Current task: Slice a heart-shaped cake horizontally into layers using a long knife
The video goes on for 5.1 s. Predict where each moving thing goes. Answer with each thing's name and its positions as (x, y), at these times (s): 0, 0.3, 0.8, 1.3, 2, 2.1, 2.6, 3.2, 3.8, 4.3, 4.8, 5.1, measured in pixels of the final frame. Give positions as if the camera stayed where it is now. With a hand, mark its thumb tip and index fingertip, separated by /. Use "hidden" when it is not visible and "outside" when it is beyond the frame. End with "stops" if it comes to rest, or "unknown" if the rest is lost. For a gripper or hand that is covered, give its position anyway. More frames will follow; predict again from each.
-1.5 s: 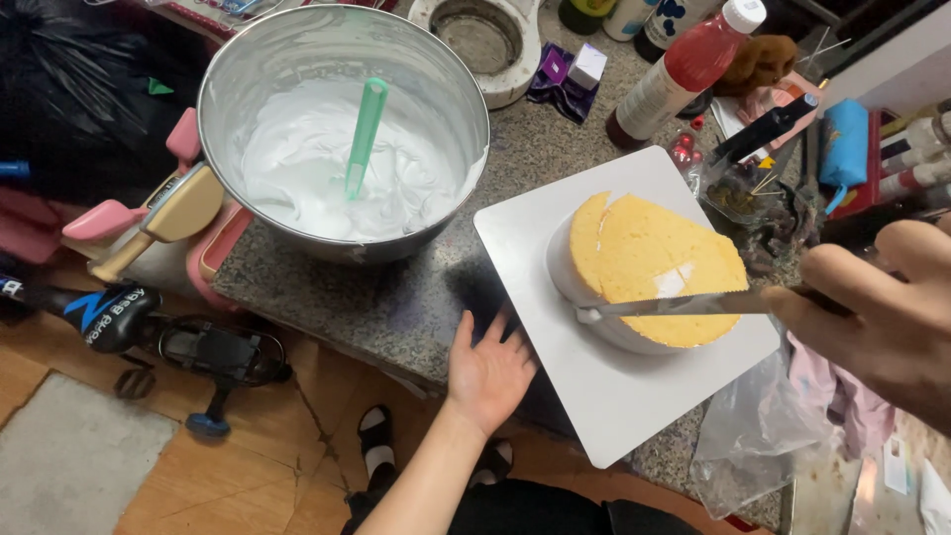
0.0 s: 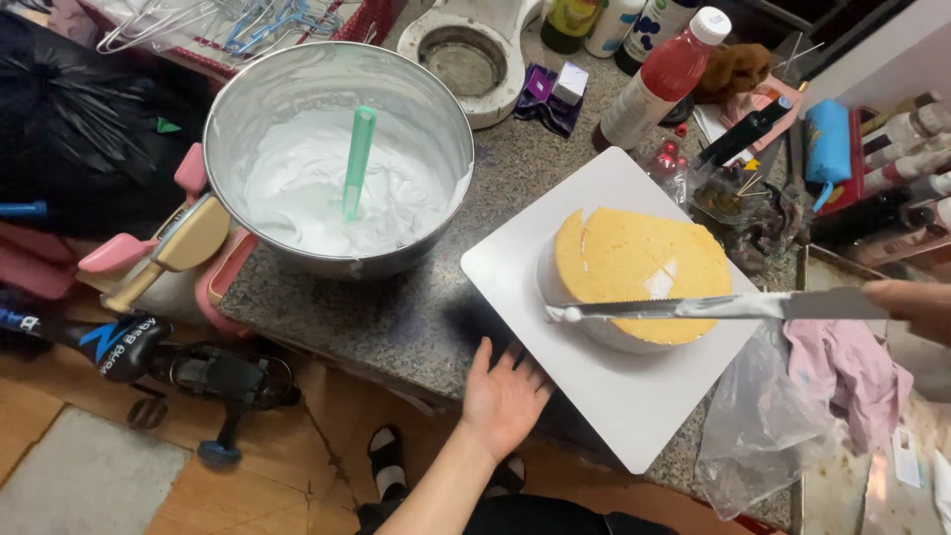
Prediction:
long serrated knife: (743, 306) (715, 247) (685, 245) (703, 282) (706, 298) (705, 305) (769, 304) (691, 279) (638, 274) (644, 270) stops
left hand: (489, 336)/(524, 335) (490, 346)/(546, 345) (497, 349)/(546, 340) (495, 347)/(543, 339) (577, 335)/(562, 293) (578, 330)/(564, 290) (575, 326)/(569, 282) (461, 323)/(515, 318) (472, 337)/(525, 326) (477, 341)/(531, 329) (486, 346)/(538, 340) (489, 348)/(541, 343)
right hand: (873, 306)/(919, 302) (843, 237)/(830, 199) (769, 244)/(739, 218) (807, 285)/(765, 254) (817, 295)/(778, 284) (759, 309)/(789, 310) (902, 318)/(931, 323) (787, 275)/(772, 227) (720, 255)/(677, 226) (733, 245)/(702, 220) (736, 242)/(727, 235) (742, 229)/(727, 232)

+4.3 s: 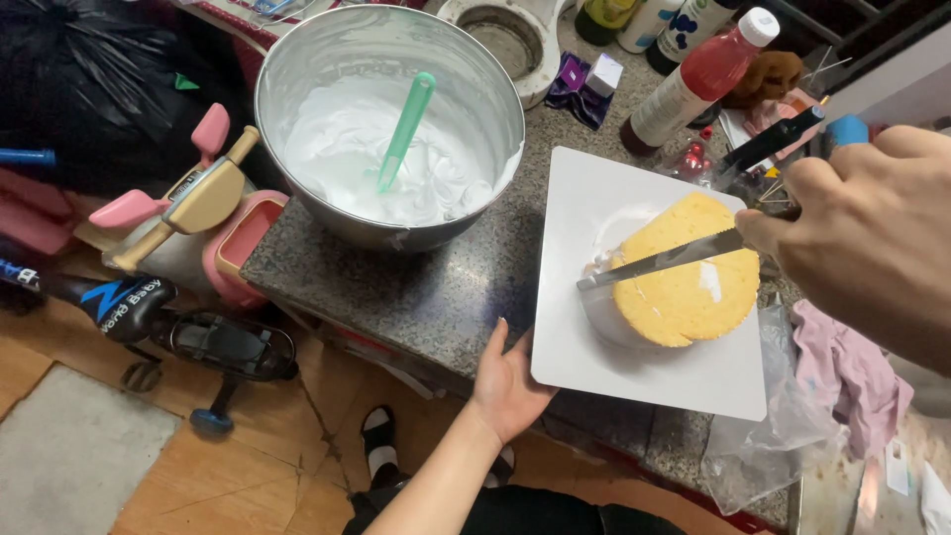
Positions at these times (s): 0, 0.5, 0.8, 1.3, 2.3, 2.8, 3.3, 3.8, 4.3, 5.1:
long serrated knife: (691, 253) (693, 252) (694, 249) (688, 255) (695, 249) (694, 242) (697, 234) (779, 157) (900, 301) (807, 348)
white square cake board: (648, 282) (652, 281) (651, 282) (649, 288) (649, 287) (651, 286) (651, 283) (659, 289) (688, 316) (668, 297)
yellow sponge cake: (682, 273) (683, 272) (682, 272) (682, 274) (683, 274) (685, 273) (686, 271) (689, 278) (715, 303) (686, 270)
left hand: (503, 317)/(557, 310) (512, 323)/(563, 321) (515, 325)/(566, 324) (523, 328)/(572, 332) (525, 330)/(572, 333) (528, 329)/(576, 334) (527, 328)/(574, 332) (513, 319)/(559, 322) (556, 358)/(619, 377) (571, 369)/(602, 360)
right hand: (787, 231)/(756, 206) (789, 229)/(779, 223) (797, 217)/(779, 219) (779, 222)/(740, 208) (780, 223)/(783, 230) (759, 232)/(792, 213) (793, 208)/(824, 219) (909, 162)/(902, 148) (922, 448)/(918, 405) (818, 460)/(834, 420)

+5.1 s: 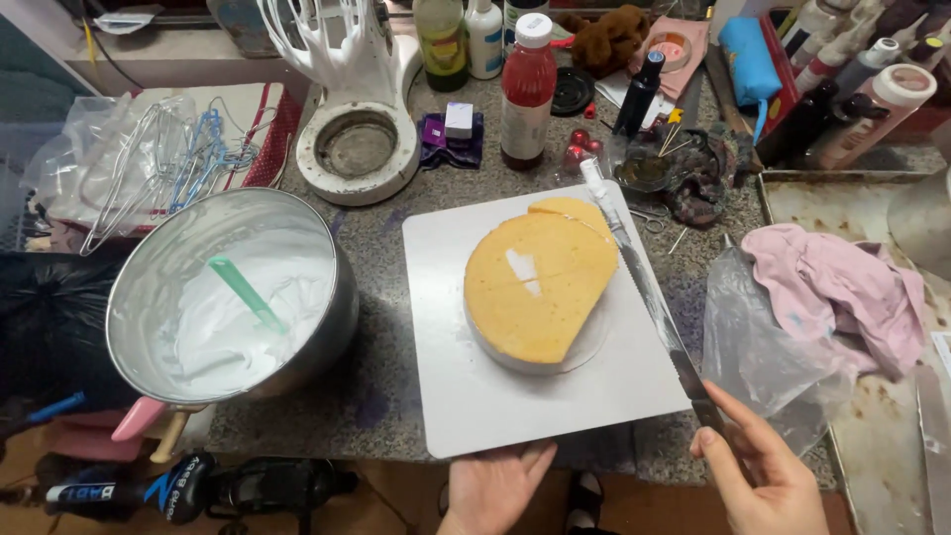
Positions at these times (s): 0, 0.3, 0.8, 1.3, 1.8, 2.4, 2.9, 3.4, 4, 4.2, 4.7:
long serrated knife: (661, 320) (654, 293) (645, 233) (642, 218) (732, 215) (627, 173) (605, 186) (593, 208) (586, 353) (576, 371) (577, 381)
left hand: (476, 421)/(508, 398) (474, 424)/(503, 403) (445, 427)/(493, 407) (449, 428)/(492, 413) (448, 423)/(492, 409) (463, 428)/(503, 416) (467, 427)/(502, 417) (471, 430)/(511, 413) (449, 434)/(495, 418) (452, 440)/(498, 418) (452, 443)/(494, 424)
right hand: (706, 435)/(713, 384) (723, 400)/(716, 353) (735, 277)/(703, 245) (743, 234)/(693, 213) (861, 228)/(807, 205) (721, 137)/(672, 151) (702, 164)/(632, 176) (734, 264)/(672, 205) (664, 461)/(658, 419) (657, 467)/(648, 423) (666, 466)/(651, 421)

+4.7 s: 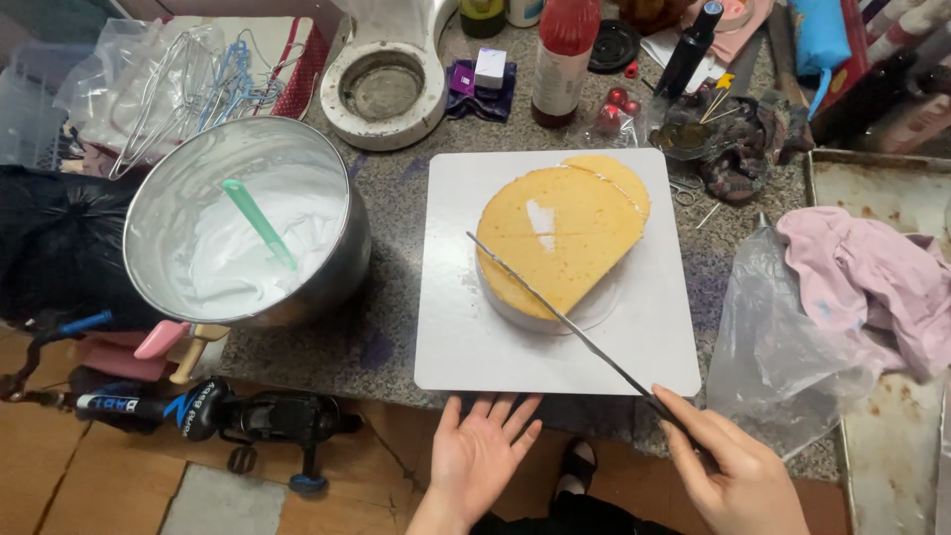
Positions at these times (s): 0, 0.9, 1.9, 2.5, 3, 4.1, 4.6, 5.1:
long serrated knife: (587, 342) (592, 347) (590, 345) (599, 345) (593, 346) (609, 353) (608, 353) (586, 340)
left hand: (455, 391)/(498, 378) (460, 393)/(505, 379) (460, 391)/(502, 381) (519, 410)/(528, 410) (511, 404)/(522, 397) (523, 318)/(489, 283) stops
right hand: (669, 435)/(660, 390) (674, 442)/(666, 390) (673, 434)/(662, 386) (690, 432)/(674, 382) (677, 433)/(666, 385) (704, 442)/(687, 396) (706, 445)/(690, 400) (670, 425)/(654, 377)

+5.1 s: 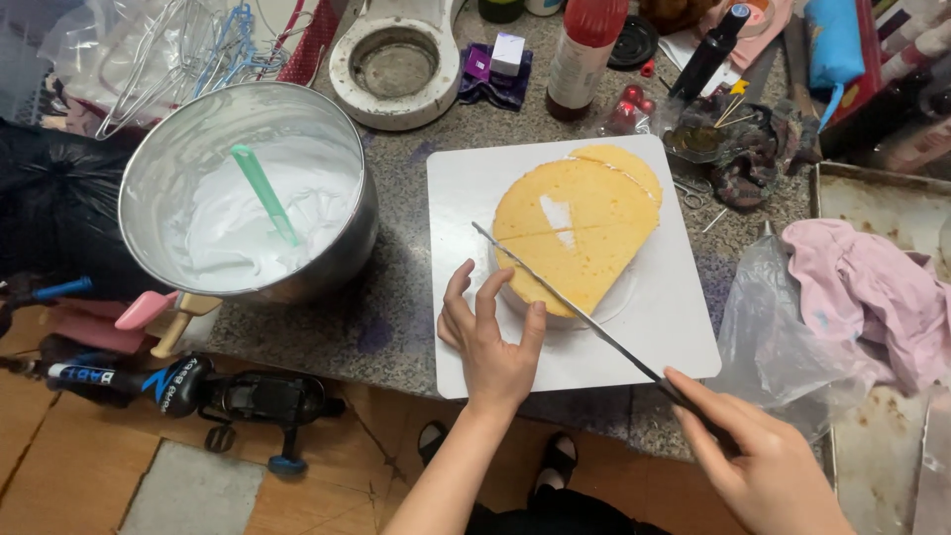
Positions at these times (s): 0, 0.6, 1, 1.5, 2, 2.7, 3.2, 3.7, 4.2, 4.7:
long serrated knife: (602, 333) (613, 345) (582, 317) (626, 318) (615, 330) (616, 331) (610, 328) (597, 326) (590, 324) (581, 325)
right hand: (683, 423)/(669, 373) (698, 435)/(686, 385) (659, 403)/(646, 358) (723, 427)/(719, 380) (708, 428)/(701, 381) (708, 426)/(695, 377) (695, 421)/(682, 375) (677, 416)/(665, 374) (667, 414)/(656, 369) (651, 409)/(640, 369)

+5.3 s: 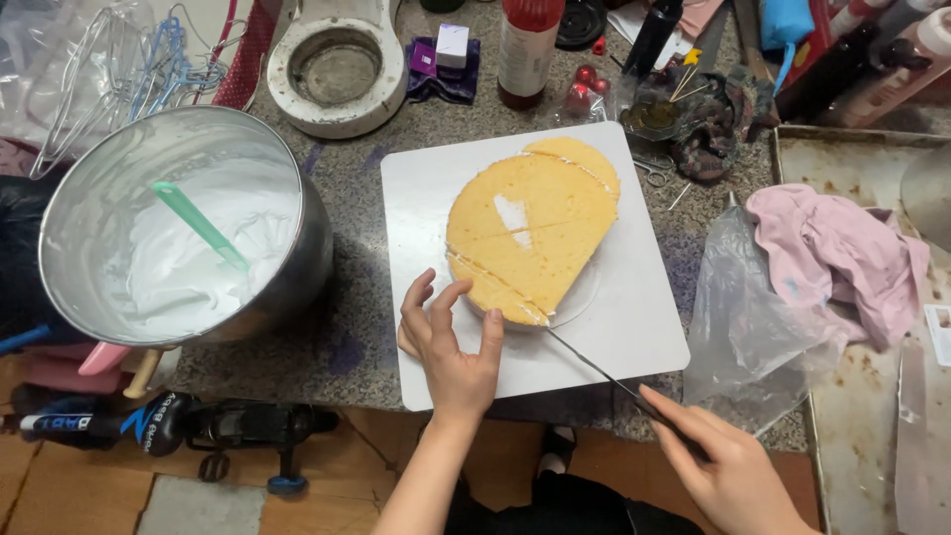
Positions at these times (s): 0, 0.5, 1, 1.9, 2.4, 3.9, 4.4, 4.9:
long serrated knife: (576, 354) (579, 354) (599, 369) (602, 377) (577, 382) (551, 408) (554, 403) (575, 401)
curved sponge cake offcut: (496, 294) (496, 294) (490, 299) (486, 300) (484, 302) (466, 314) (468, 310) (474, 308)
left hand: (496, 314)/(472, 288) (498, 315)/(471, 290) (484, 325)/(464, 299) (482, 316)/(457, 297) (474, 323)/(460, 295) (461, 348)/(443, 306) (474, 342)/(446, 300) (480, 337)/(450, 295)
right hand: (658, 435)/(644, 389) (665, 431)/(648, 388) (707, 458)/(689, 417) (707, 457)/(678, 424) (651, 448)/(625, 420) (619, 491)/(599, 451) (618, 474)/(599, 441) (658, 476)/(637, 449)

